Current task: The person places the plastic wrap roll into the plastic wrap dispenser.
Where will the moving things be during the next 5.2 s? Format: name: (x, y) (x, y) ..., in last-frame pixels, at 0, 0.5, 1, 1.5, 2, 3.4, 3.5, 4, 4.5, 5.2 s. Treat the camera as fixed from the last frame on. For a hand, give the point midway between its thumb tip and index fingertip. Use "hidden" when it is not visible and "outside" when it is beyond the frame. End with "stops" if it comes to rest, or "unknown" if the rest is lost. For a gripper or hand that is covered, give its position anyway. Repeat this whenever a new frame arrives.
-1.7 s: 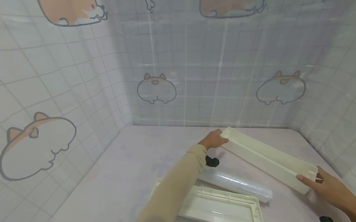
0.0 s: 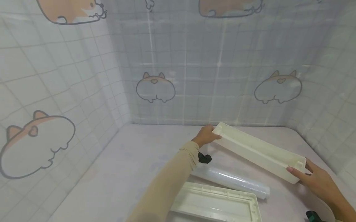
cream plastic dispenser box: (259, 153) (253, 151) (245, 150) (238, 147) (231, 146) (220, 148) stops
left hand: (214, 135) (208, 134) (204, 135) (198, 138) (191, 139) (181, 144) (180, 145) (179, 146) (178, 147) (174, 148)
right hand: (294, 163) (287, 161) (276, 158) (270, 154) (261, 149) (250, 149) (249, 149) (248, 151) (248, 152) (262, 160)

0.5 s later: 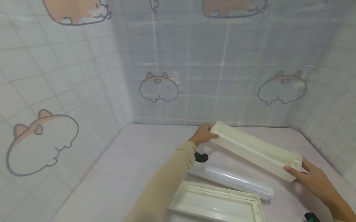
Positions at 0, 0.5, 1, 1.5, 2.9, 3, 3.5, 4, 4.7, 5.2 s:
cream plastic dispenser box: (256, 152) (248, 150) (242, 148) (234, 146) (223, 148) stops
left hand: (211, 134) (207, 135) (201, 138) (194, 139) (183, 144) (183, 144) (182, 146) (181, 147) (177, 148) (176, 155)
right hand: (291, 162) (279, 159) (273, 154) (265, 150) (253, 149) (252, 149) (251, 152) (251, 152) (265, 160) (266, 171)

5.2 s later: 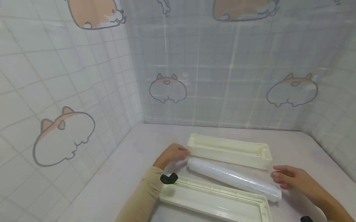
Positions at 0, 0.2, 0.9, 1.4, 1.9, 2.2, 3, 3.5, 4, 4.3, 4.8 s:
plastic wrap roll: (234, 178) (234, 178) (234, 178) (234, 178) (234, 177) (234, 176) (234, 174) (235, 171) (237, 165) (239, 162) (239, 160)
left hand: (184, 154) (184, 156) (188, 160) (188, 161) (187, 162) (187, 162) (187, 162) (188, 160) (189, 156) (190, 154) (191, 152)
right hand: (272, 173) (271, 177) (271, 185) (270, 189) (270, 188) (271, 185) (269, 184) (272, 179) (275, 173) (278, 168) (277, 166)

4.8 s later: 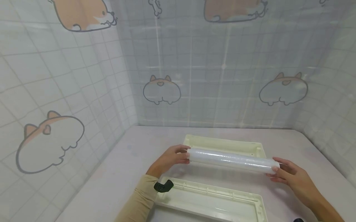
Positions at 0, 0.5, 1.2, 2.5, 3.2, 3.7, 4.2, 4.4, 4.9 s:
plastic wrap roll: (233, 160) (232, 156) (229, 151) (226, 144) stops
left hand: (185, 153) (186, 148) (186, 146) (186, 140) stops
right hand: (270, 165) (269, 163) (265, 155) (260, 149) (258, 147) (256, 145) stops

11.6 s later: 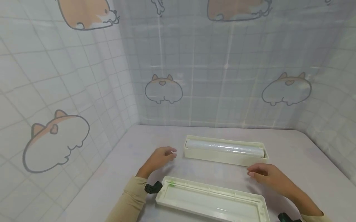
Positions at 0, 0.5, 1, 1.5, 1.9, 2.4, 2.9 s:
cream dispenser lid with clear window: (212, 201) (212, 201) (212, 201) (212, 201) (213, 199) (215, 193) (221, 187)
left hand: (171, 154) (173, 166) (171, 174) (172, 181) (171, 181) (174, 173) (177, 170)
right hand: (245, 173) (246, 187) (244, 196) (244, 195) (243, 192) (246, 186) (251, 177)

